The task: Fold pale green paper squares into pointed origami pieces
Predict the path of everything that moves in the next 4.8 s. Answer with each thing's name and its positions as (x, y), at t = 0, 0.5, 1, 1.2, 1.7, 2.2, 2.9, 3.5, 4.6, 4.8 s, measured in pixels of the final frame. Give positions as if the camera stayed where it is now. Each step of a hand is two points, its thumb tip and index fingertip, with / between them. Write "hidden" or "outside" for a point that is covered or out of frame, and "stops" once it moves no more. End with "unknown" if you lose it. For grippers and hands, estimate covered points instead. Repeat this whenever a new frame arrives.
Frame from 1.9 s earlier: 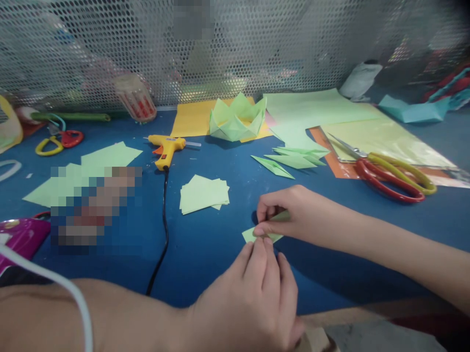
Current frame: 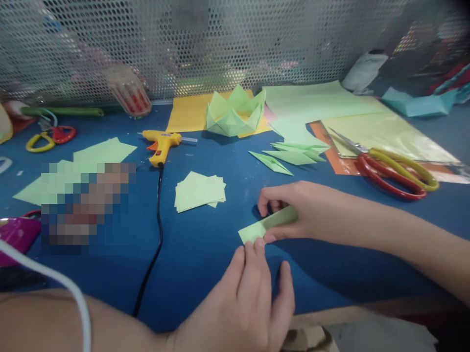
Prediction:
pale green paper sheet: (267, 225) (272, 224) (272, 226) (274, 226) (273, 224) (275, 227) (264, 219) (258, 219) (259, 232) (259, 232)
left hand: (274, 295)/(285, 265) (276, 296)/(286, 265) (276, 301)/(286, 265) (278, 298)/(286, 265) (281, 301)/(288, 259) (279, 298)/(286, 260) (272, 307)/(284, 254) (274, 308)/(284, 254) (285, 341)/(285, 254) (287, 341)/(286, 255)
right hand: (263, 236)/(269, 218) (276, 232)/(276, 209) (302, 217)/(306, 200) (289, 210)/(286, 202) (285, 239)/(287, 221) (289, 235)/(282, 213) (277, 211)/(284, 216) (274, 209)/(268, 207) (278, 236)/(292, 233) (279, 236)/(291, 232)

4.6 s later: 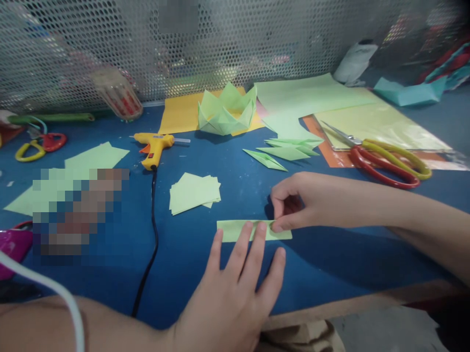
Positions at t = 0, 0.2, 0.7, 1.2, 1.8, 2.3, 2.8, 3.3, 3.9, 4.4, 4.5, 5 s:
pale green paper sheet: (254, 231) (254, 231) (255, 230) (253, 230) (255, 229) (255, 230) (260, 223) (264, 224) (282, 256) (284, 265) (283, 265) (288, 270)
left hand: (284, 338)/(281, 252) (286, 338)/(282, 252) (284, 333)/(281, 251) (270, 319)/(282, 252) (285, 350)/(269, 237) (262, 329)/(264, 236) (275, 326)/(285, 245) (273, 326)/(285, 246) (279, 314)/(288, 260) (271, 304)/(273, 279) (270, 302)/(269, 281) (270, 298)/(269, 277)
right hand: (273, 234)/(287, 230) (273, 233)/(286, 229) (270, 229)/(259, 219) (278, 228)/(280, 233) (275, 232)/(283, 218) (273, 241)/(268, 217) (264, 229)/(254, 226) (252, 233)/(244, 223) (250, 226)/(249, 230) (253, 231)/(240, 229) (253, 227)/(236, 224) (255, 241)/(232, 224)

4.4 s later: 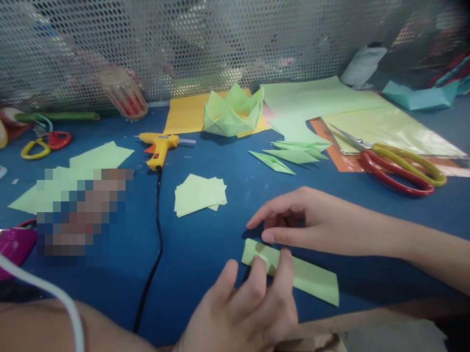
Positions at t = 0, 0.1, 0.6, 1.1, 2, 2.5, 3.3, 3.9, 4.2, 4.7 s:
pale green paper sheet: (294, 273) (293, 273) (301, 280) (291, 259) (287, 251) (289, 247) (288, 250) stops
left hand: (281, 314)/(282, 287) (281, 312)/(279, 289) (281, 308)/(279, 285) (276, 307)/(274, 277) (260, 280)/(272, 270) (247, 274)/(255, 271) (258, 282)/(259, 276) (270, 293)/(258, 272) (267, 293)/(258, 274) (253, 284)/(256, 269)
right hand: (264, 236)/(249, 234) (263, 233)/(245, 228) (266, 247)/(241, 228) (263, 229)/(252, 221) (271, 224)/(256, 226) (278, 222)/(257, 228) (286, 227)/(268, 242) (282, 226)/(271, 240) (276, 230)/(266, 237) (272, 229)/(266, 234)

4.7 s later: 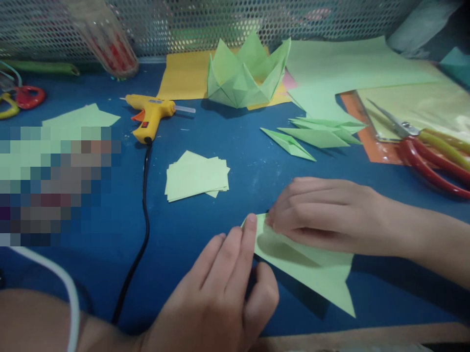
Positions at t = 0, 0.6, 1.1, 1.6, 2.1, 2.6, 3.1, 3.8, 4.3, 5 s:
pale green paper sheet: (305, 260) (302, 260) (302, 243) (273, 212) (272, 200) stops
left hand: (253, 289)/(258, 273) (264, 291)/(264, 272) (271, 300)/(279, 252) (283, 321)/(275, 254) (270, 303)/(274, 249) (282, 317)/(278, 248) (280, 314)/(275, 245) (287, 321)/(280, 251) (289, 331)/(292, 265) (287, 320)/(285, 259)
right hand: (285, 229)/(277, 234) (291, 220)/(278, 229) (287, 239)/(287, 225) (300, 210)/(286, 217) (296, 232)/(293, 233) (286, 225)/(300, 232) (284, 221)/(298, 230) (281, 221)/(286, 218) (300, 225)/(285, 229) (282, 220)/(292, 226)

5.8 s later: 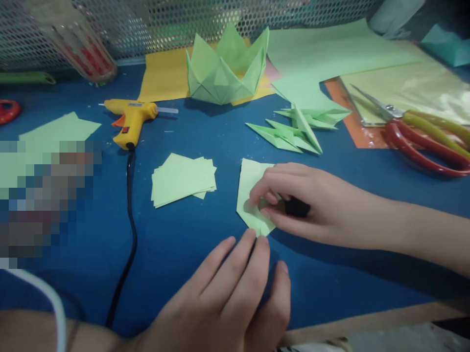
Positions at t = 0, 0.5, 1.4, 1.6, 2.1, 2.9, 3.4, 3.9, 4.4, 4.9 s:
left hand: (273, 310)/(282, 268) (275, 313)/(285, 273) (275, 319)/(286, 277) (276, 319)/(286, 276) (270, 315)/(286, 276) (270, 311)/(288, 278) (271, 302)/(285, 271) (281, 317)/(283, 271) (275, 308)/(285, 273) (284, 322)/(283, 268)
right hand: (265, 210)/(253, 213) (265, 216)/(238, 221) (271, 229)/(247, 232) (269, 228)/(245, 231) (269, 225)/(243, 231) (265, 208)/(236, 218) (260, 227)/(234, 187) (261, 226)/(234, 192) (275, 218)/(238, 187) (289, 231)/(272, 224)

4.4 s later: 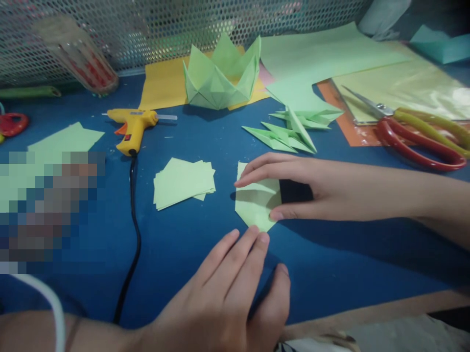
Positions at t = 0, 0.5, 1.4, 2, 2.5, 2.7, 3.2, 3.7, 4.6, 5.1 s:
pale green paper sheet: (258, 198) (257, 196) (263, 197) (264, 196) (264, 196) (264, 196) (266, 197) (273, 197) (291, 220) (288, 230)
left hand: (274, 302)/(283, 268) (283, 316)/(281, 264) (285, 318)/(278, 258) (286, 314)/(277, 261) (286, 317)/(279, 262) (288, 320)/(280, 265) (289, 316)/(279, 263) (286, 313)/(280, 254) (280, 307)/(271, 245) (281, 308)/(272, 242)
right hand: (271, 216)/(236, 187) (285, 228)/(269, 222) (274, 220)/(276, 229) (270, 219)/(280, 224) (272, 219)/(281, 223) (271, 219)/(279, 221) (272, 212)/(275, 207) (273, 186)/(252, 178) (263, 217)/(258, 216) (269, 222)/(262, 227)

